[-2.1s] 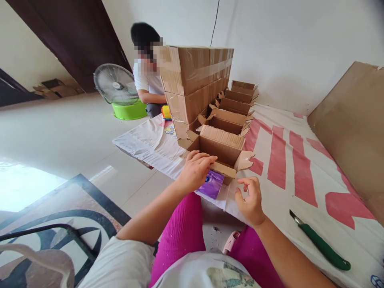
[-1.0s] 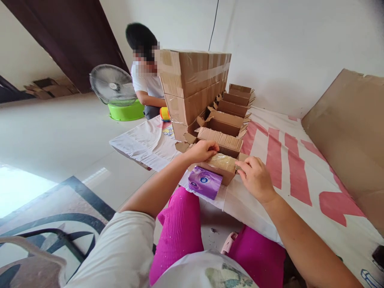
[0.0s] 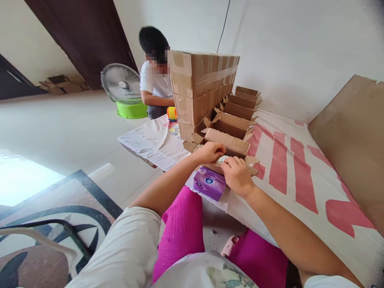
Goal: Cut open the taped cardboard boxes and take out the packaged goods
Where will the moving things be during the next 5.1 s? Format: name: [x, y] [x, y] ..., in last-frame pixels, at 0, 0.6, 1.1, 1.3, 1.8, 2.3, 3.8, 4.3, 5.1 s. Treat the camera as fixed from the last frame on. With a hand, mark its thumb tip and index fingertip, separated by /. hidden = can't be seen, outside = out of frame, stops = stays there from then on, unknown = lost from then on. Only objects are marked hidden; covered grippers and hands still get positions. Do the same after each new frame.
left hand: [221, 154]/[224, 154] [221, 154]/[224, 155] [220, 152]/[224, 152] [221, 152]/[224, 153] [223, 153]/[227, 154] [226, 158]/[229, 154] [237, 195]/[240, 193] [243, 203]/[241, 202] [228, 199]/[234, 186]
right hand: [223, 167]/[222, 169] [227, 159]/[225, 159] [234, 151]/[232, 152] [239, 149]/[238, 151] [230, 164]/[232, 154] [232, 158]/[232, 159] [233, 191]/[234, 189] [239, 198]/[237, 185] [236, 191]/[227, 180]

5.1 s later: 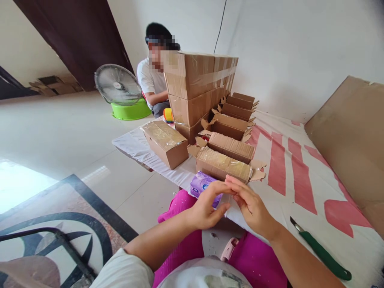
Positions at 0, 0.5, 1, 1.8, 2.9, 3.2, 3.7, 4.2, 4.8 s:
small cardboard box with taped flaps: [224, 162] [224, 167] [224, 169] stops
left hand: [228, 204]/[233, 191] [226, 179]/[228, 170] [218, 165]/[220, 166] [221, 159]/[228, 152] [225, 152]/[226, 152] [224, 150]/[226, 149] [226, 153]/[226, 153] [221, 155]/[223, 158] [218, 153]/[224, 152]
right hand: [236, 197]/[226, 185] [250, 146]/[252, 141] [244, 170]/[239, 169] [244, 170]/[238, 172] [243, 170]/[238, 172] [243, 170]/[237, 172] [243, 171]/[237, 172] [243, 170]/[237, 171] [226, 155]/[226, 152]

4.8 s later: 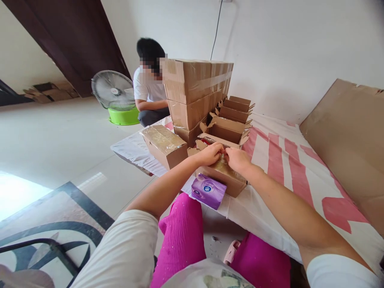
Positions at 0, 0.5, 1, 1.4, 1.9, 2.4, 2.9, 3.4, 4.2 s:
small cardboard box with taped flaps: [223, 171] [224, 171] [227, 169] [228, 169] [226, 165] [222, 158] [224, 148] [224, 146] [227, 146]
purple tissue pack: [208, 191] [208, 191] [208, 191] [208, 191] [208, 191] [208, 191] [208, 191] [208, 191] [229, 167]
left hand: [218, 155]/[223, 154] [217, 156]/[226, 147] [220, 154]/[229, 149] [227, 157]/[229, 151] [228, 156]/[228, 149] [224, 147]/[224, 141] [226, 138]/[226, 134] [226, 130]/[226, 128] [224, 172]/[232, 164]
right hand: [226, 157]/[225, 154] [228, 156]/[226, 159] [224, 213]/[228, 216] [239, 208]/[238, 207] [229, 194]/[225, 185] [222, 180]/[218, 172] [225, 169]/[221, 162] [227, 165]/[224, 161] [238, 178]/[236, 175]

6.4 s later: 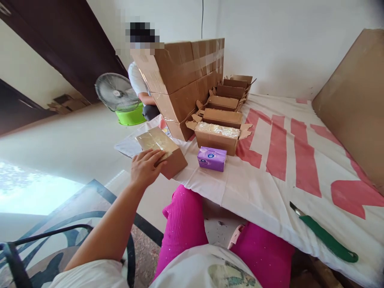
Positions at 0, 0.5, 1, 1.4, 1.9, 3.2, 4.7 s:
taped cardboard wipes box: [162, 152] [168, 158] [212, 189] [264, 198] [263, 197] [262, 195] [259, 204]
green utility knife: [325, 234] [325, 234] [325, 234] [325, 234] [341, 202] hidden [332, 244]
left hand: [166, 161]/[165, 153] [146, 144]/[153, 147] [191, 184]/[189, 168] [237, 198]/[230, 171] [235, 204]/[236, 186] [235, 204]/[235, 186] [227, 212]/[237, 206]

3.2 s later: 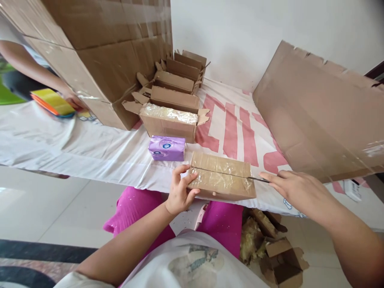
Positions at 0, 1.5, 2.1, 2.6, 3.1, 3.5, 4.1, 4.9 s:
taped cardboard wipes box: [221, 177] [218, 186] [228, 178] [222, 177] [222, 177] [222, 178] [221, 178] [226, 178]
left hand: [197, 191]/[196, 174] [190, 201]/[200, 193] [173, 197]/[180, 182] [188, 180]/[189, 171] [189, 177]/[188, 171] [187, 172]/[189, 171] [192, 197]/[192, 200] [203, 200]/[209, 199]

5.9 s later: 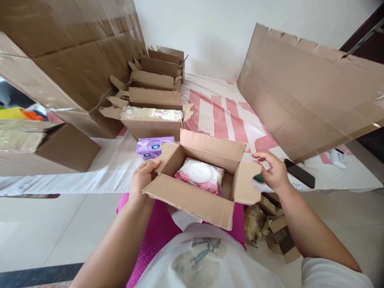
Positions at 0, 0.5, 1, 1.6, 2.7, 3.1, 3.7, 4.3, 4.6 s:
taped cardboard wipes box: [201, 181] [213, 179] [212, 184] [210, 183] [168, 187] [131, 166] [163, 172] [158, 155] [158, 155]
pink wet wipes pack: [200, 176] [200, 176] [200, 176] [198, 184] [207, 141] [217, 170] [223, 175] stops
left hand: [161, 161]/[155, 165] [174, 168]/[176, 168] [181, 184]/[184, 186] [179, 187]/[182, 174] [122, 186]/[125, 187] [73, 177]/[83, 174] [156, 208]/[149, 205] [174, 193]/[172, 194] [209, 179]/[205, 165]
right hand: [254, 161]/[253, 157] [246, 178]/[239, 171] [227, 188]/[219, 166] [219, 189]/[213, 173] [229, 156]/[237, 134] [228, 173]/[230, 159] [232, 178]/[239, 162] [231, 181]/[237, 166] [230, 183]/[237, 167]

